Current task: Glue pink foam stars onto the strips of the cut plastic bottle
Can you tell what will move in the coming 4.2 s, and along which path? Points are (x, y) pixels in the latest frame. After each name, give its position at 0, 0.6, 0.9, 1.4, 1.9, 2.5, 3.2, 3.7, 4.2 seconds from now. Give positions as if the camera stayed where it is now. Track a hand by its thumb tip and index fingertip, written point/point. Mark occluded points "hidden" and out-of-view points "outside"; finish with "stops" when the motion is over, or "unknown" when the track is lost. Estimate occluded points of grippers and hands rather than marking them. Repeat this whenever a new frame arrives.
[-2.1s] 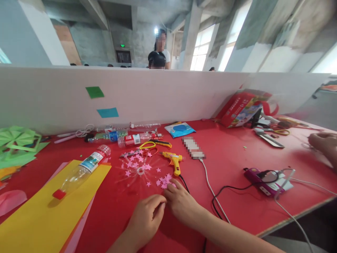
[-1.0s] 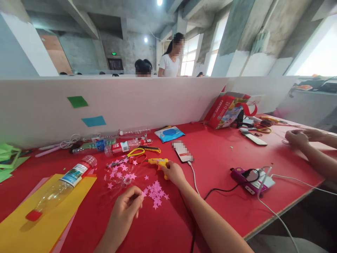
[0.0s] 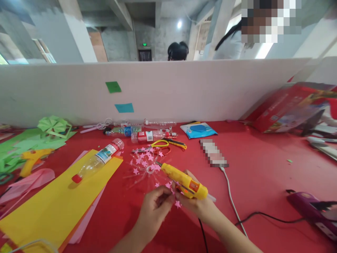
yellow hot glue gun: (185, 183) (186, 185) (185, 185) (184, 184) (183, 184) (183, 184) (183, 186) (189, 163) (182, 162)
pink foam star: (173, 195) (150, 174) (150, 174) (150, 174) (150, 174) (150, 174) (150, 173) (163, 182) (158, 188)
left hand: (174, 195)/(173, 202) (149, 177)/(149, 183) (150, 176)/(151, 183) (150, 176)/(152, 183) (150, 177)/(151, 182) (150, 177)/(151, 183) (149, 178)/(151, 182) (162, 182)/(158, 194) (155, 191)/(153, 196)
right hand: (175, 193)/(179, 187) (178, 194)/(175, 189) (177, 192)/(172, 187) (176, 190)/(170, 188) (175, 190)/(170, 188) (175, 190)/(169, 187) (174, 192)/(175, 194) (193, 174)/(191, 170) (169, 186)/(165, 186)

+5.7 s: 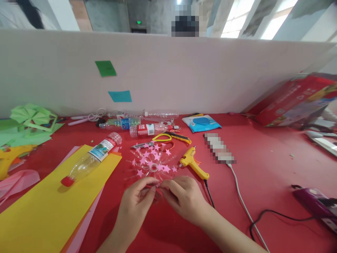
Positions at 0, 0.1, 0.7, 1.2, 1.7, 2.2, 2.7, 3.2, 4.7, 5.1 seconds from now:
pink foam star: (158, 185) (158, 185) (158, 184) (157, 183) (156, 182) (155, 183) (155, 183) (155, 182) (147, 181) (147, 181)
left hand: (157, 188)/(159, 182) (157, 188)/(159, 183) (158, 187)/(158, 184) (158, 184)/(158, 185) (155, 183)/(156, 178) (156, 181)/(153, 183) (149, 177)/(148, 187) (156, 181)/(153, 181) (139, 175)/(130, 155) (115, 172)/(113, 176)
right hand: (162, 188)/(159, 189) (162, 188)/(159, 190) (163, 184)/(161, 185) (161, 184)/(159, 186) (162, 183)/(159, 186) (161, 183)/(158, 186) (161, 182)/(159, 186) (161, 182)/(158, 185) (177, 173)/(170, 171) (187, 168)/(181, 169)

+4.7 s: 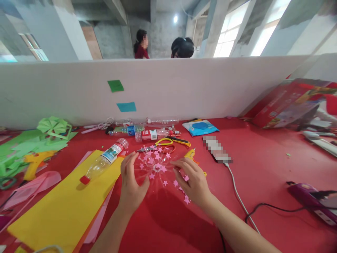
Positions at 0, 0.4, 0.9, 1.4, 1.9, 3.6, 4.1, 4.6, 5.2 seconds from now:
cut plastic bottle with star-covered strips: (155, 166) (155, 166) (155, 166) (155, 166) (155, 164) (157, 155) (161, 162) (156, 165) (158, 166)
left hand: (145, 172)/(138, 155) (127, 167)/(125, 171) (135, 175)/(128, 174) (139, 187)/(138, 190) (148, 188)/(143, 184) (135, 176)/(131, 173) (165, 169)/(160, 159) (158, 172)/(154, 165) (165, 171)/(161, 166)
right hand: (177, 169)/(171, 167) (185, 164)/(180, 165) (181, 174)/(178, 177) (179, 172)/(177, 173) (177, 182)/(170, 181) (164, 149)/(163, 153) (174, 161)/(176, 164) (185, 171)/(180, 174) (183, 182)/(175, 181)

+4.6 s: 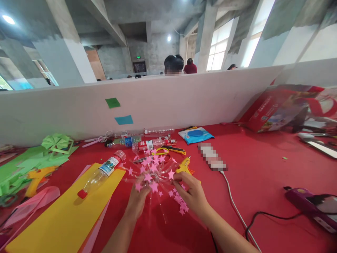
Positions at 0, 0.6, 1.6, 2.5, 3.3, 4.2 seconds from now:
cut plastic bottle with star-covered strips: (152, 176) (154, 176) (160, 178) stops
left hand: (153, 182)/(150, 176) (158, 182)/(155, 177) (164, 185)/(161, 181) (166, 187)/(162, 182) (164, 186)/(161, 181) (163, 184)/(160, 179)
right hand: (177, 180)/(172, 183) (173, 191)/(165, 191) (174, 186)/(170, 183) (175, 184)/(171, 183) (176, 183)/(172, 184) (172, 187)/(169, 190)

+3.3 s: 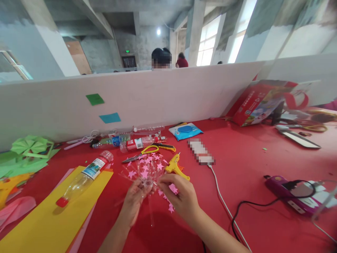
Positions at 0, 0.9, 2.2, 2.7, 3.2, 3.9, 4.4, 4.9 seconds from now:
cut plastic bottle with star-covered strips: (147, 177) (146, 178) (140, 178) (143, 179) stops
left hand: (152, 186)/(149, 181) (150, 184)/(148, 179) (145, 182)/(142, 180) (150, 185)/(148, 182) (150, 185)/(148, 181) (150, 185)/(147, 180) stops
right hand: (162, 183)/(158, 184) (158, 187)/(155, 191) (154, 204)/(146, 207) (159, 193)/(152, 196) (157, 193)/(150, 194) (155, 194)/(149, 197) (154, 194)/(145, 197) (155, 195)/(146, 193)

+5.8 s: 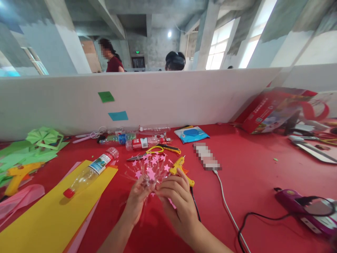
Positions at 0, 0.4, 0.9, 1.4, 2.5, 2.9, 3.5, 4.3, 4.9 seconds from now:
cut plastic bottle with star-covered strips: (148, 176) (148, 175) (148, 176) (147, 176) (147, 175) (140, 173) (149, 178) stops
left hand: (155, 184)/(153, 180) (154, 184)/(151, 180) (154, 184)/(152, 180) (153, 183)/(150, 178) (151, 183)/(149, 178) (148, 179)/(145, 178) (156, 183)/(151, 181) stops
right hand: (164, 193)/(156, 196) (169, 194)/(163, 185) (163, 194)/(156, 189) (165, 186)/(162, 184) (172, 188)/(168, 186) (153, 206)/(147, 211) (163, 201)/(155, 205) (158, 201)/(151, 199) (159, 202)/(152, 206)

